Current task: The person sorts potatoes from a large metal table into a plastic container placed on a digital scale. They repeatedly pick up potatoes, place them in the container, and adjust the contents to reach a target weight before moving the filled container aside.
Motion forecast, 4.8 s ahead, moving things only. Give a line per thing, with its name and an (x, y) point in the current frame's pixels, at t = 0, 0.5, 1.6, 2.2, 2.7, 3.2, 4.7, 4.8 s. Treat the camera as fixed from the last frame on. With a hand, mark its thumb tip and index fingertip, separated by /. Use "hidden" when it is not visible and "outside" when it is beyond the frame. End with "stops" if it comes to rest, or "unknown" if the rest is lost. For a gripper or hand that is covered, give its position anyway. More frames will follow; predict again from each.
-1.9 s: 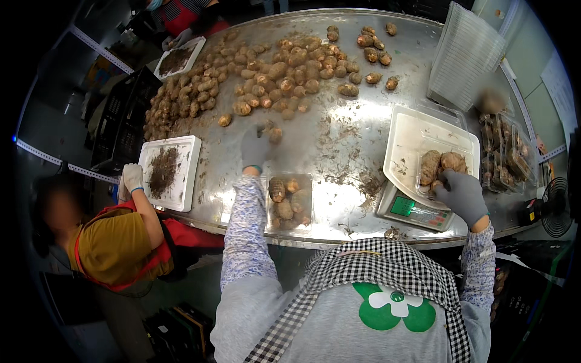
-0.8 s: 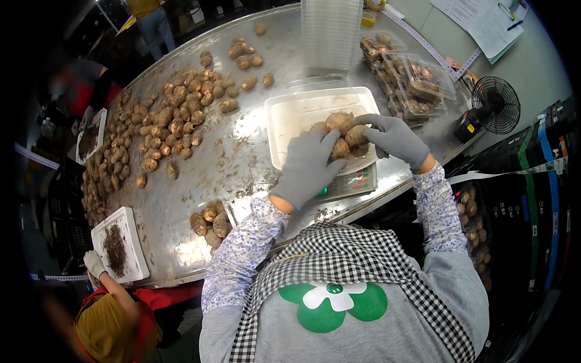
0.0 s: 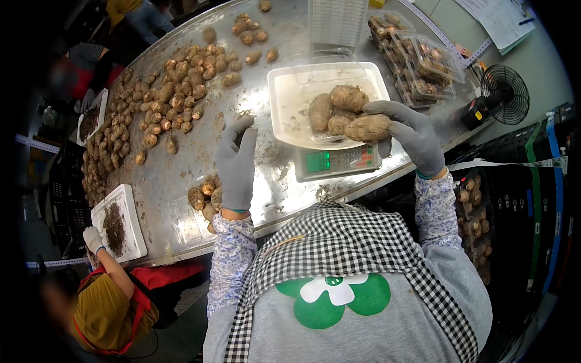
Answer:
long brown potato: (368, 128) (278, 129) hidden hidden hidden hidden (318, 77) (320, 78)
large potato with a pale tip: (349, 98) (349, 98) (349, 98) (341, 98) (387, 81) (384, 93) (347, 101) (344, 99)
left hand: (251, 131)/(250, 121) (256, 128)/(271, 112) (315, 129)/(306, 127) (316, 89)/(302, 61) (358, 98)/(355, 95) (350, 113)/(352, 102) (323, 88)/(314, 79) (324, 89)/(315, 80)
right hand: (388, 123)/(367, 108) (353, 83)/(345, 68) (390, 114)/(386, 93) (344, 103)/(344, 74) (390, 73)/(389, 66) (385, 85)/(384, 75) (341, 103)/(351, 97) (339, 104)/(349, 97)

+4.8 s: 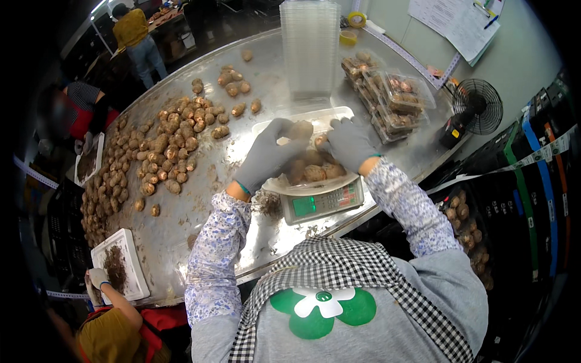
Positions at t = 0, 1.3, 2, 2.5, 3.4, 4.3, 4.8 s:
clear plastic clamshell container: (313, 166) (313, 166) (316, 157) (317, 159) (404, 158) (400, 152) (405, 153)
long brown potato: (300, 131) (228, 192) (290, 207) (279, 209) (390, 186) (388, 195) (257, 222)
left hand: (303, 141)/(296, 132) (218, 163)/(225, 157) (292, 178)/(278, 161) (286, 186)/(287, 183) (396, 171)/(397, 176) (400, 183)/(403, 173) (255, 210)/(253, 191)
right hand: (320, 150)/(329, 142) (382, 100)/(375, 98) (359, 155)/(353, 142) (356, 169)/(350, 165) (429, 156)/(425, 158) (406, 167)/(410, 158) (316, 24)/outside

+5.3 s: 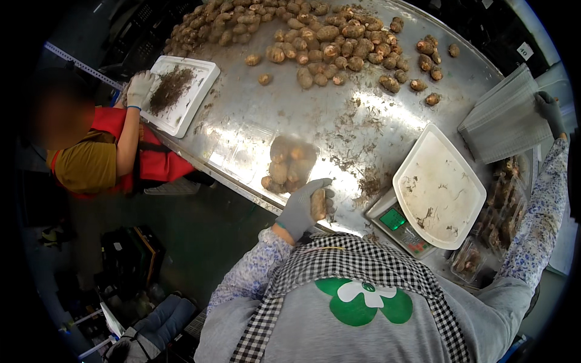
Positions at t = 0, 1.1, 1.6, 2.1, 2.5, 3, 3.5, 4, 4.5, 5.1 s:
clear plastic clamshell container: (289, 166) (407, 177) (448, 203) stops
clear plastic clamshell container: hidden hidden hidden hidden hidden hidden (553, 112) (320, 167) (303, 167) (303, 167)
long brown potato: (319, 204) (354, 202) (399, 181) (378, 190) (357, 170) (361, 158) (374, 160) (386, 162) stops
small round potato: (269, 183) (374, 168) (337, 131) hidden hidden hidden hidden hidden hidden hidden
plump ridged brown potato: (280, 149) (422, 154) (468, 197) stops
left hand: (327, 199)/(330, 183) (365, 186)/(371, 157) (403, 143)/(414, 152) (370, 200)/(392, 140) (349, 154)/(374, 131) (366, 145)/(366, 134) (378, 155)/(380, 136) (285, 160)/(291, 146) (278, 177)/(279, 172) (355, 205)/(355, 171)
right hand: (536, 93)/(534, 96) (442, 181)/(445, 173) (483, 220)/(481, 215) (550, 114)/(562, 105) (538, 112)/(538, 114) (540, 111)/(541, 119) unknown

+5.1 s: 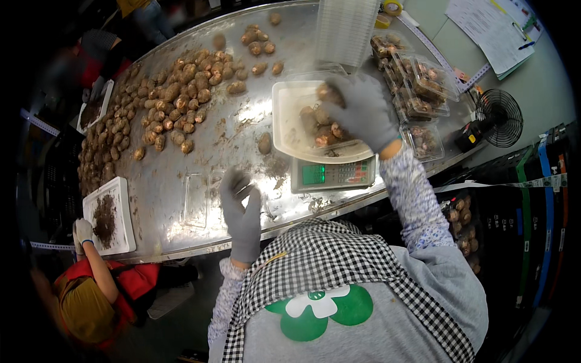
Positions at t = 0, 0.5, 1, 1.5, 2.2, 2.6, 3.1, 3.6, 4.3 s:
clear plastic clamshell container: (327, 123) (327, 123) (327, 123) (336, 121) (335, 126) (431, 175) (444, 247) (433, 233) hidden
plump ridged brown potato: (330, 94) (228, 204) (231, 206) stops
left hand: (254, 191)/(233, 168) (228, 189)/(221, 184) (241, 186)/(226, 176) (300, 136)/(291, 117) (292, 156)/(296, 154) (388, 204)/(397, 191) (423, 221)/(425, 220) (360, 173)/(364, 171) (234, 236)/(236, 231)
right hand: (325, 102)/(328, 85) (388, 114)/(385, 104) (380, 91)/(379, 82) (376, 114)/(369, 101) (365, 133)/(362, 126) (446, 201)/(437, 177) (452, 254)/(444, 254) (451, 188)/(459, 181) outside

